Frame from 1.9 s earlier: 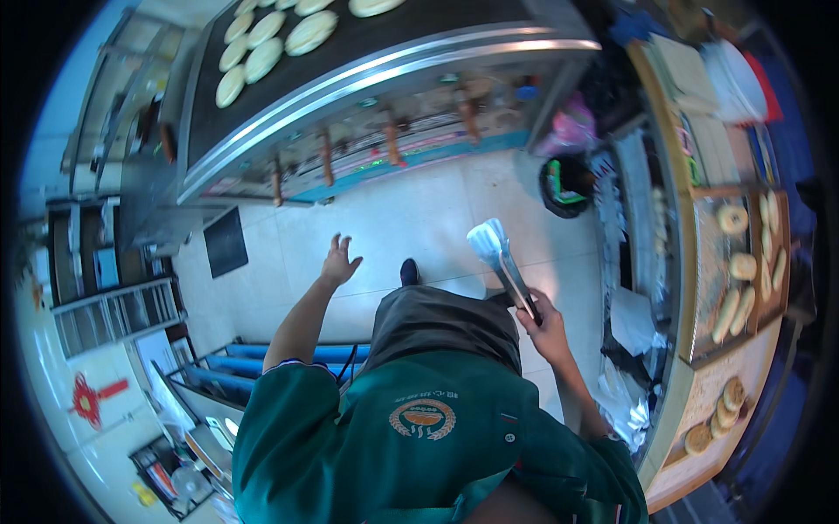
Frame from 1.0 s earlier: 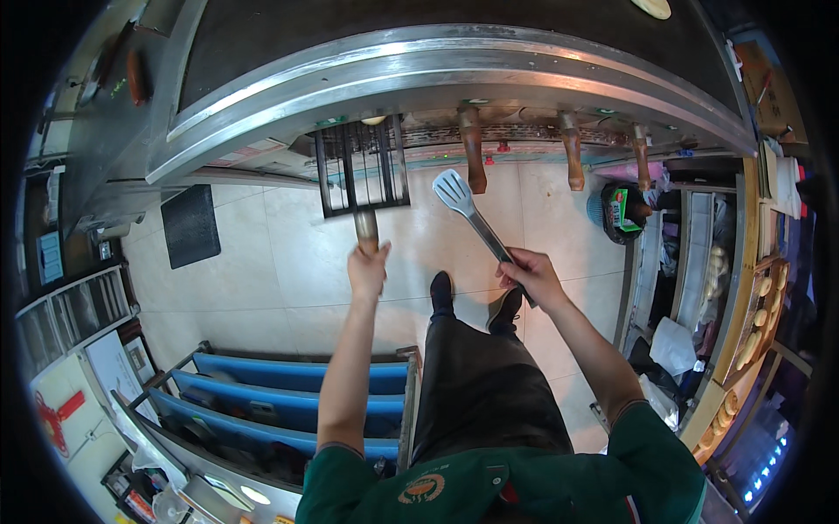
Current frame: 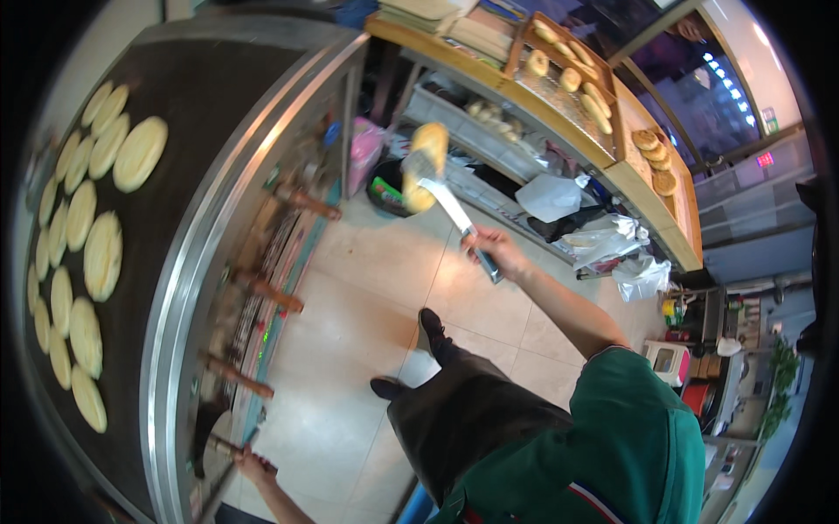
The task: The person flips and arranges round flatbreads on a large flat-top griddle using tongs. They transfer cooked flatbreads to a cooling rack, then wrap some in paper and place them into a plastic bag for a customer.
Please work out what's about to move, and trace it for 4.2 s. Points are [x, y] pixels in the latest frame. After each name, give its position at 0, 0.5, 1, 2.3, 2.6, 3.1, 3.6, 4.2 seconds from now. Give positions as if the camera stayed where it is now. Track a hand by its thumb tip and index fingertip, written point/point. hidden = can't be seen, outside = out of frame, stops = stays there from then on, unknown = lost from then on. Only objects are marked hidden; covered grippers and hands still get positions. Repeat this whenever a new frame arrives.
metal tongs: [455, 216] [565, 125] [483, 262] [399, 345] [356, 346] [422, 320] [450, 259] [447, 245]
oven rack with wooden handle: [240, 377] hidden hidden [303, 400] [266, 384] [223, 369] [238, 376] [238, 376]
oven rack with wooden handle: [269, 291] [269, 291] [269, 291] [269, 291] [269, 291] [269, 291] [294, 305] [266, 295]
oval sesame flatbread: [423, 166] [574, 99] [569, 91] stops
left hand: [243, 443]/[244, 455] [235, 395]/[210, 402] [273, 308]/[250, 315] [407, 420]/[415, 429] [333, 401]/[338, 411] [223, 364]/[218, 383] [372, 330]/[383, 343] [292, 302]/[302, 314]
right hand: [469, 238]/[461, 238] [567, 128]/[558, 131] [507, 285]/[500, 285] [441, 341]/[426, 339] [403, 346]/[386, 338] [465, 326]/[453, 313] [481, 263]/[465, 259] [479, 249]/[466, 248]

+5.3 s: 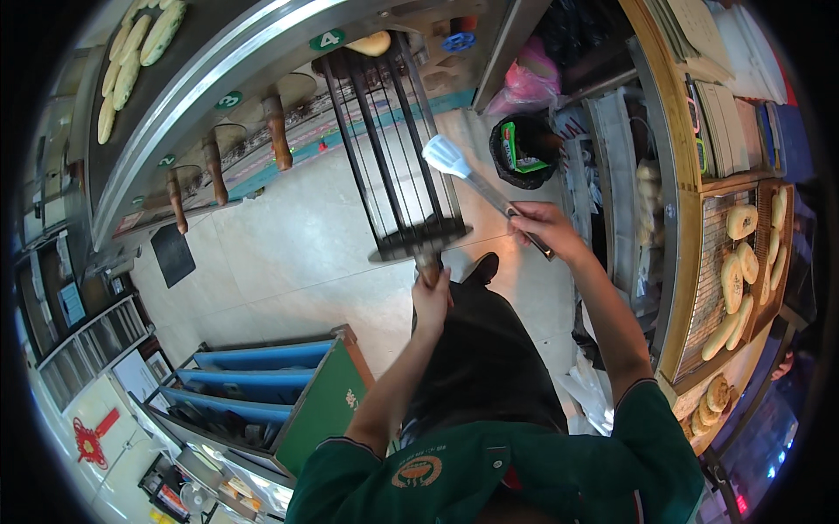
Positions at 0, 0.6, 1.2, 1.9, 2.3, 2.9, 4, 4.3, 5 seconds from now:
metal tongs: [485, 191] [442, 170] [741, 344] [525, 228] [440, 154] [532, 181] [735, 373] [753, 349] [662, 450]
oven rack with wooden handle: [393, 157] [404, 193] [413, 176] [398, 174] [404, 194] [371, 120] [374, 82] stops
oval sesame flatbread: [368, 43] [390, 135] [777, 337] hidden hidden hidden [759, 321] stops
oval sesame flatbread: hidden hidden hidden [388, 32] [381, 85] [523, 120] [763, 356] [773, 325] [768, 318]
left hand: [448, 266]/[443, 286] [455, 306]/[454, 325] [419, 246]/[412, 271] [451, 291]/[448, 309] [462, 317]/[463, 327] [400, 195]/[411, 197] [381, 191]/[363, 190] [459, 219]/[447, 209] [526, 254]/[522, 235]
right hand: [514, 220]/[504, 220] [465, 194]/[456, 192] [734, 350]/[731, 342] [547, 270]/[538, 264] [458, 169]/[457, 176] [555, 236]/[542, 211] [727, 384]/[723, 377] [752, 351]/[745, 347] [652, 457]/[652, 447]

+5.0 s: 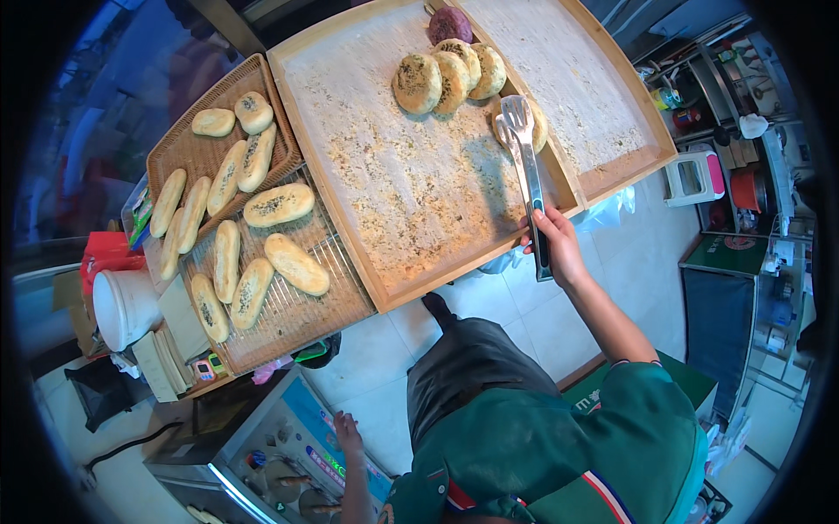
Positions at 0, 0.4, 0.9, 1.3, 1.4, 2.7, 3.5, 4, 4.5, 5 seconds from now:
metal tongs: [528, 181] [363, 374] [362, 489] outside outside [393, 330] [537, 181] [539, 157] [537, 167] [535, 176]
left hand: [348, 416]/[342, 411] [439, 426]/[396, 409] [399, 506]/[386, 507] [475, 508]/[480, 509] [481, 507]/[473, 508] [401, 483]/[404, 482] [400, 490]/[406, 489] [415, 488]/[414, 487] [414, 488]/[411, 488] [363, 474]/[360, 475]
right hand: [536, 213]/[523, 210] [423, 380]/[407, 360] [384, 489]/[369, 478] outside outside [397, 361]/[394, 360] [540, 184]/[519, 182] [536, 155]/[515, 159] [535, 169]/[516, 170] [537, 177]/[515, 182]

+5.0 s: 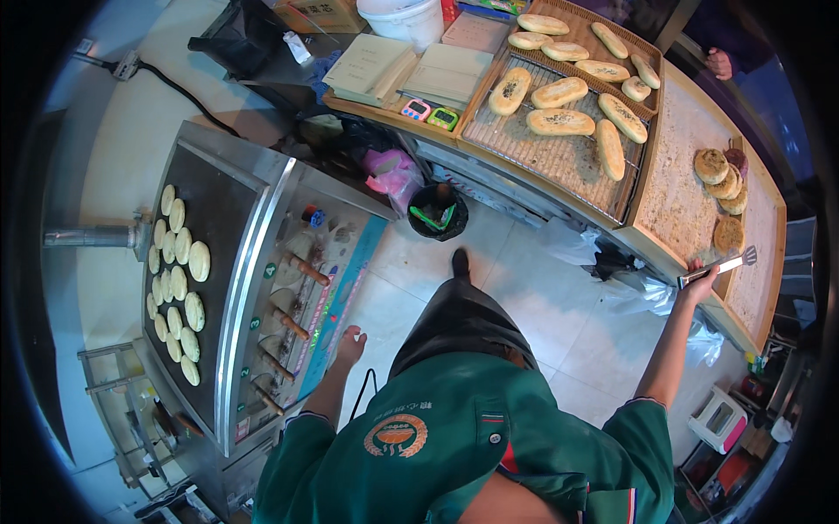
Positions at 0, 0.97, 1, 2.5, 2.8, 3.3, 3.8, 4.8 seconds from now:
metal tongs: [717, 267] [718, 273] [718, 272] [713, 264] [717, 226] [720, 248] [721, 257] [720, 255]
left hand: [366, 333]/[359, 330] [405, 217]/[395, 213] [407, 215]/[398, 211] [416, 110]/[403, 107] [408, 101]/[383, 99] [367, 116]/[353, 129] [378, 118]/[368, 133] [381, 121]/[372, 136]
right hand: [719, 268]/[704, 261] [714, 277]/[705, 282] [713, 276]/[705, 282] [706, 268]/[698, 272] [713, 238]/[705, 237] [717, 256]/[704, 255] [714, 263]/[704, 263] [712, 263]/[702, 264]

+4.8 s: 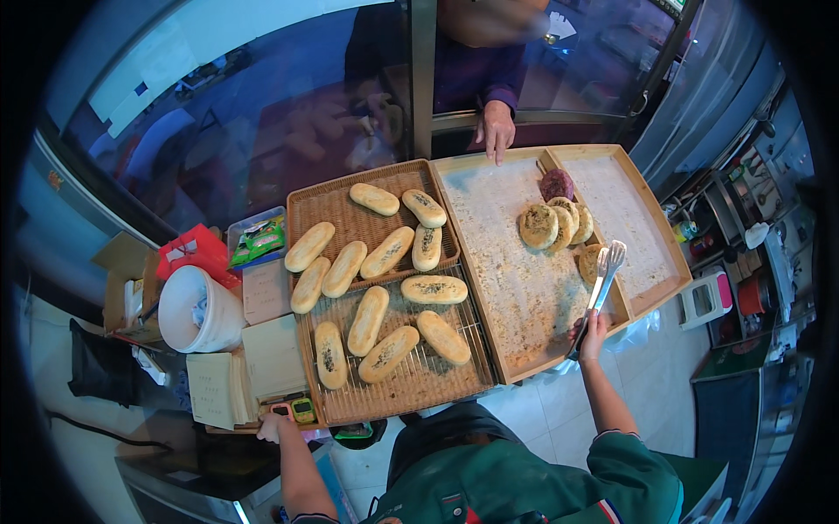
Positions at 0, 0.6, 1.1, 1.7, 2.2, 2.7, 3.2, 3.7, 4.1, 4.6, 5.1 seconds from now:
metal tongs: [598, 295] [598, 295] [598, 295] [597, 296] [599, 298] [600, 300] [600, 300] [600, 300] [600, 300] [602, 301] [572, 292]
left hand: [261, 417]/[264, 431] [261, 415]/[265, 430] [262, 416]/[264, 427] [258, 412]/[264, 420] [254, 406]/[259, 414] [258, 403]/[265, 410] [259, 405]/[265, 411] [258, 406]/[266, 412] [257, 406]/[265, 411] [256, 407]/[265, 411] [266, 420]/[256, 416]
right hand: [596, 310]/[587, 317] [596, 308]/[588, 314] [597, 309]/[588, 314] [596, 310]/[586, 316] [597, 311]/[586, 316] [598, 313]/[589, 316] [598, 312]/[588, 316] [598, 312]/[588, 316] [599, 312]/[588, 316] [598, 312]/[587, 316] [573, 309]/[564, 312]

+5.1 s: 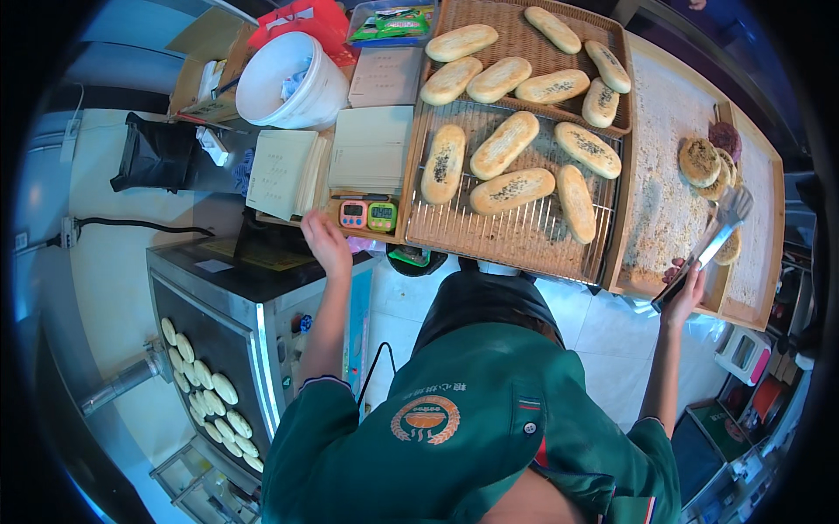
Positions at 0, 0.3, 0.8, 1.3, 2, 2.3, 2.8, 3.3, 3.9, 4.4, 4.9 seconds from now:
metal tongs: [705, 249] [660, 242] [519, 278] [478, 246] [493, 257] [510, 273] [610, 304] [660, 305] [669, 281] [678, 285] [613, 277]
oval flatbread with black sesame: [443, 164] [443, 164] [443, 164] [443, 164] [455, 184] [458, 211] [594, 239] [662, 244] [651, 231] [655, 199] [655, 199]
brown paper sleeve: [385, 76] [385, 76] [385, 76] [385, 76] [387, 73] [433, 153] [609, 182] [643, 211] [655, 183] [663, 176] [663, 176]
left hand: [332, 217]/[321, 210] [292, 165]/[278, 154] [379, 156]/[376, 133] [391, 102]/[384, 89] [385, 98]/[383, 95] [421, 188]/[422, 184] [595, 209]/[585, 207] [674, 203]/[667, 197] [678, 241]/[676, 242] [408, 115]/[399, 107] [400, 75]/[395, 72]
right hand: [698, 264]/[687, 261] [656, 266]/[649, 263] [538, 316]/[534, 301] [494, 269]/[487, 270] [510, 296]/[503, 273] [535, 303]/[527, 286] [622, 339]/[612, 323] [667, 333]/[662, 318] [675, 298]/[669, 286] [672, 316]/[671, 305] [620, 310]/[614, 300]

